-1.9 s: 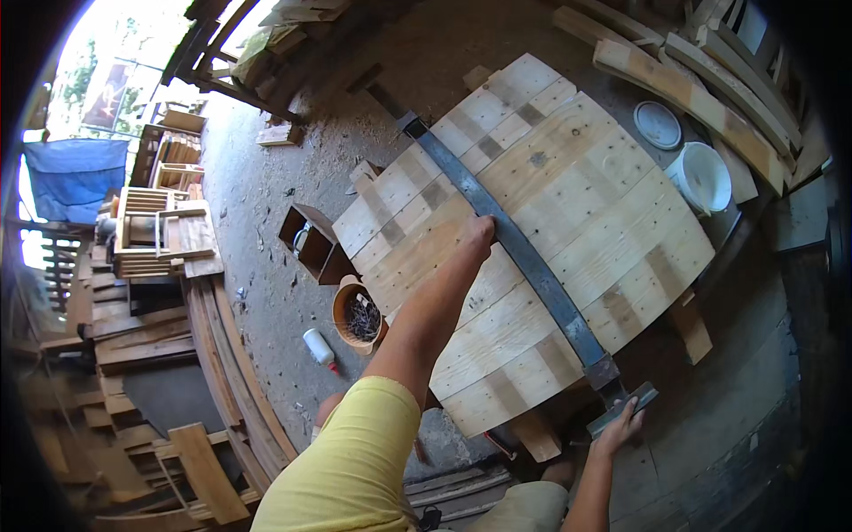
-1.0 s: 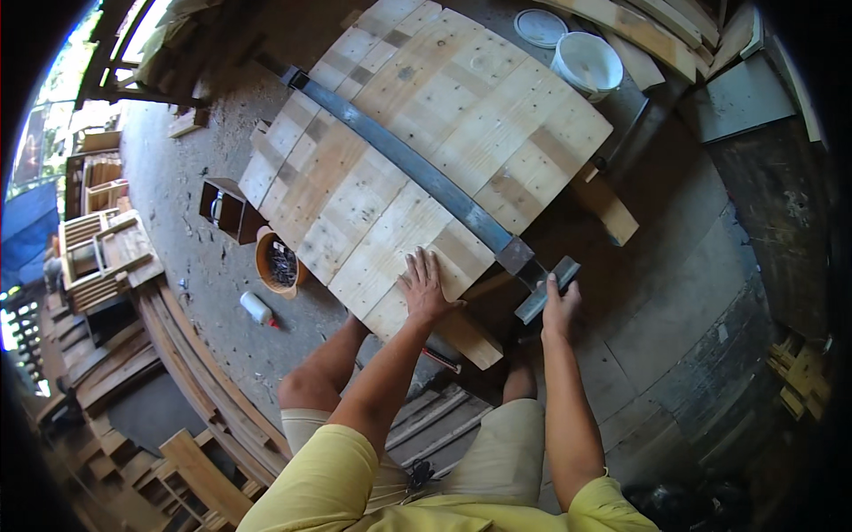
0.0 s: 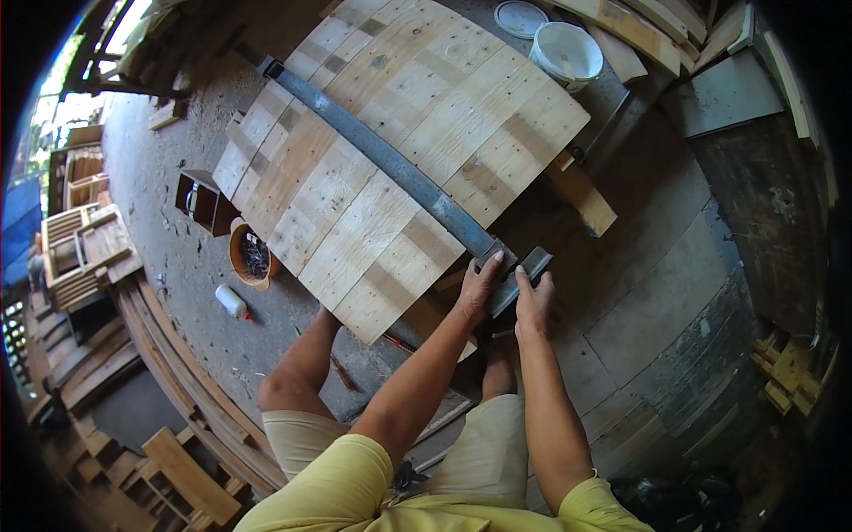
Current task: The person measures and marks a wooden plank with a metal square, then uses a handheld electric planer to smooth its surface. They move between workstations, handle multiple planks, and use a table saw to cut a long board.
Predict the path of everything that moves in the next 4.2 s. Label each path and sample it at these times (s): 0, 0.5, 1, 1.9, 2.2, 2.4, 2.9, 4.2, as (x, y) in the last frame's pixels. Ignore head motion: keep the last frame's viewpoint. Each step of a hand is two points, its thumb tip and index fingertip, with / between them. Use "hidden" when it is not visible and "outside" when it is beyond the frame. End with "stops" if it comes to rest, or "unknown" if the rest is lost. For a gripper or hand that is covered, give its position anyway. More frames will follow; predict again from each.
long steel bar clamp: (383, 154) (385, 153) (369, 139) (357, 134) (356, 136) (375, 143) (391, 153) (391, 153)
left hand: (499, 255)/(500, 256) (489, 266)/(475, 260) (463, 260)/(445, 207) unknown
right hand: (521, 267)/(527, 265) (520, 265)/(526, 264) (520, 265)/(528, 262) (524, 277)/(530, 265) (523, 282)/(531, 266) (525, 281)/(531, 269) (460, 297)/(472, 296) (510, 305)/(520, 305)

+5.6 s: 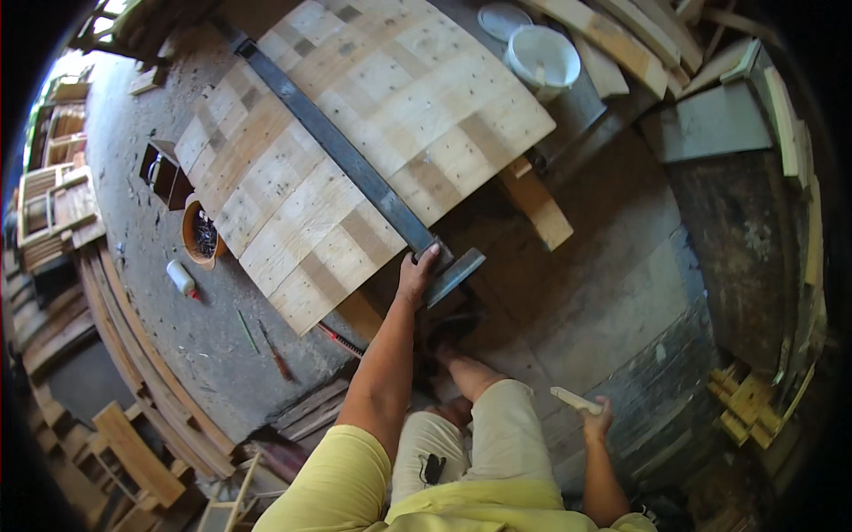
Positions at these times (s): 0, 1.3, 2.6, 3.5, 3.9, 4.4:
long steel bar clamp: (333, 144) (332, 149) (326, 160) (325, 159) (325, 152) (328, 142)
small wooden strip: (576, 400) (477, 208) (482, 202) (479, 202) stops
right hand: (586, 408)/(597, 400) (492, 198)/(493, 195) (496, 188)/(495, 184) (485, 193)/(486, 193) (472, 200)/(477, 201) (470, 201)/(475, 205)

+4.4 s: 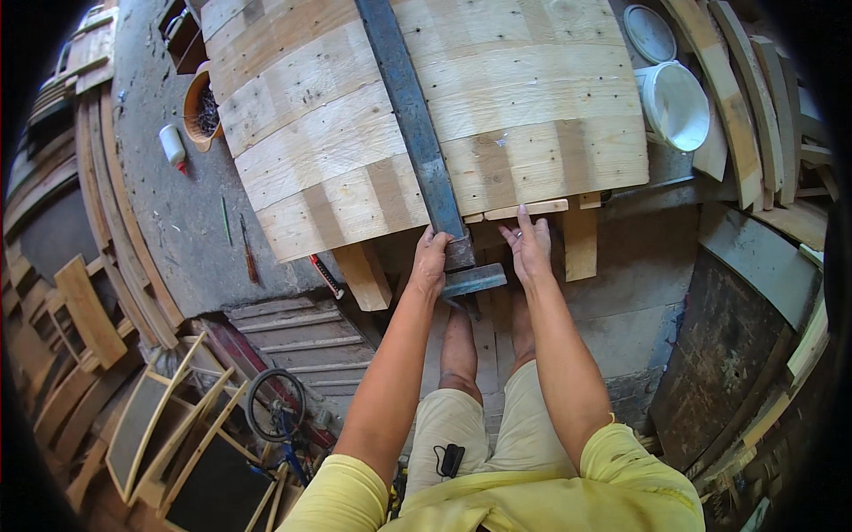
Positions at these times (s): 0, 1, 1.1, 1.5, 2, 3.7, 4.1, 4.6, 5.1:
long steel bar clamp: (405, 90) (449, 88) (477, 71) (474, 30) (456, 119) hidden hidden hidden hidden
small wooden strip: (526, 209) (521, 208) (552, 212) (602, 323) (550, 433) hidden (573, 520) (575, 523) (583, 521)
small black block: hidden hidden hidden hidden hidden (666, 529) (693, 488) (691, 482) (682, 528)
left hand: (450, 237)/(452, 226) (445, 236)/(446, 226) (445, 232)/(446, 224) (407, 224)/(408, 222) (440, 375)/(436, 339) (651, 531)/(649, 527) (681, 489)/(691, 481) (681, 486)/(692, 481) outside/(684, 525)
right hand: (524, 207)/(524, 207) (516, 208)/(516, 211) (538, 212)/(538, 213) (601, 320)/(609, 307) (539, 442)/(543, 439) (518, 501)/(511, 500) (568, 522)/(564, 521) (573, 525)/(570, 524) (581, 524)/(579, 522)

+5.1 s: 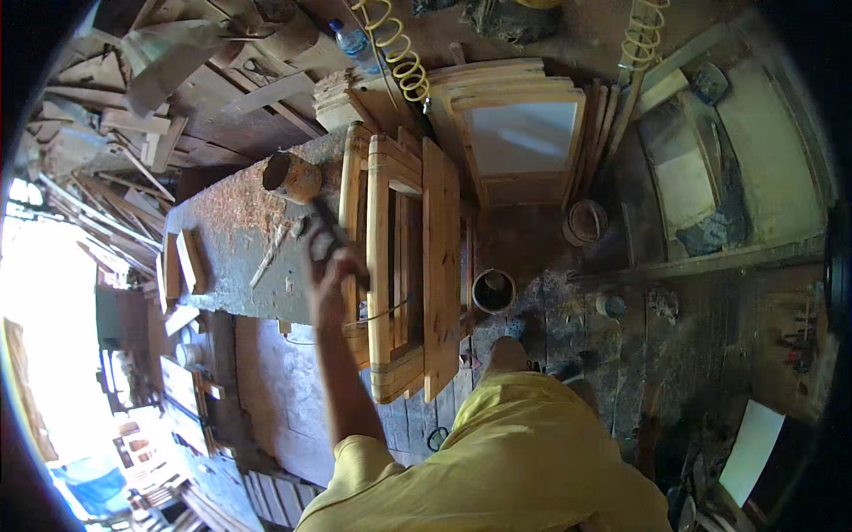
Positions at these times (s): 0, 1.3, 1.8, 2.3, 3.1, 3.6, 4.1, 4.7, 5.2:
small wooden strip: (650, 406) (663, 443) (763, 350) (758, 279) (753, 320) (756, 361) (735, 355) (749, 333) (619, 449)
blue-green corded electric planer: hidden hidden hidden hidden hidden hidden hidden (809, 316) (676, 438)
small black block: (324, 239) hidden hidden hidden hidden hidden hidden (406, 230) (406, 230)
left hand: (344, 258)/(328, 236) (589, 305)/(588, 282) (765, 361)/(751, 362) (764, 287)/(757, 283) (759, 313)/(752, 321) (758, 338)/(754, 346) (743, 354)/(737, 357) (756, 341)/(747, 341) (642, 445)/(623, 453)
right hand: (650, 414)/(648, 416) (653, 450)/(650, 453) (757, 381)/(761, 372) (801, 341)/(797, 342) unknown

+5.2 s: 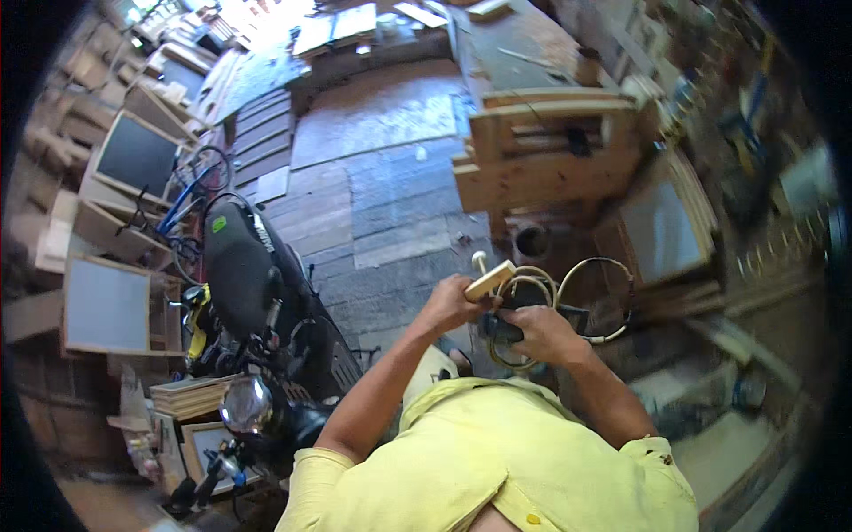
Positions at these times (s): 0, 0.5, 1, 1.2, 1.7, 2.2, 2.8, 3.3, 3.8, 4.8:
small wooden strip: (489, 281) (382, 157) (295, 81) (286, 87) (301, 102) (342, 41) outside outside outside outside
blue-green corded electric planer: (513, 332) (382, 175) (333, 98) (329, 78) (429, 18) (503, 36) stops
left hand: (496, 303)/(476, 298) (372, 169)/(369, 163) (307, 80)/(306, 81) (293, 84)/(292, 85) (310, 98)/(310, 99) (348, 39)/(347, 41) outside/(371, 1) outside outside outside
right hand: (512, 345)/(501, 315) (377, 182)/(371, 176) (338, 97)/(325, 100) (342, 67)/(330, 66) (435, 13)/(448, 11) (509, 29)/(524, 36) (403, 19)/(408, 16) (384, 34)/(390, 31) (357, 18)/(359, 20) (404, 51)/(407, 52)

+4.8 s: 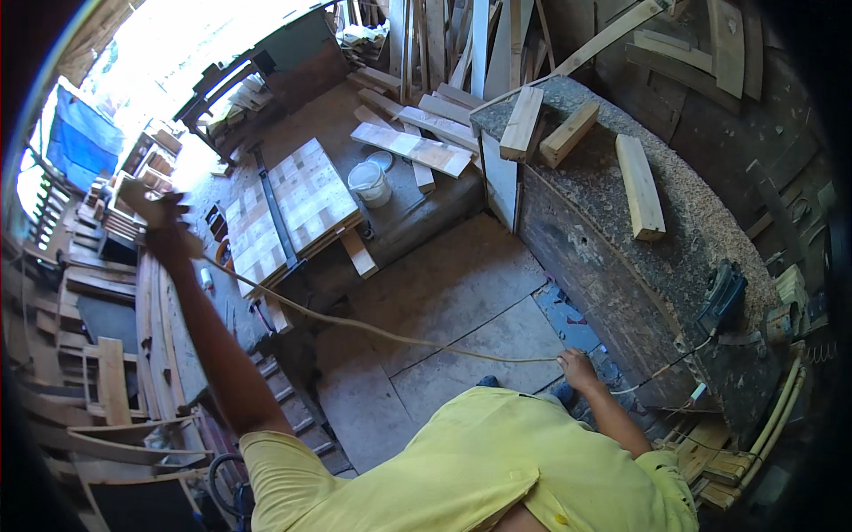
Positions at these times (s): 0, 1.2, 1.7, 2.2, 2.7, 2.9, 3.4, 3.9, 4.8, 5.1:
small wooden strip: (157, 215) (543, 338) (500, 346) (543, 330) (616, 215) (637, 192) (643, 194) (655, 207) (653, 186) (637, 163)
blue-green corded electric planer: (722, 298) (722, 298) (722, 298) (722, 298) (722, 298) (722, 298) (725, 298) (718, 247) (674, 208) (666, 185)
left hand: (180, 201)/(185, 198) (555, 352)/(551, 345) (511, 357)/(503, 354) (554, 339)/(545, 334) (626, 210)/(620, 212) (644, 185)/(633, 185) (647, 184)/(635, 165) (654, 191)/(648, 177) (657, 173)/(647, 179) (637, 142)/(632, 150)
right hand: (563, 360)/(564, 354) (653, 349)/(648, 352) (668, 352)/(668, 359) (666, 349)/(664, 357) (670, 355)/(666, 361) (738, 312)/(740, 320) (738, 292)/(732, 300) (746, 244)/(728, 258) (688, 200)/(682, 218) (678, 172)/(673, 190)

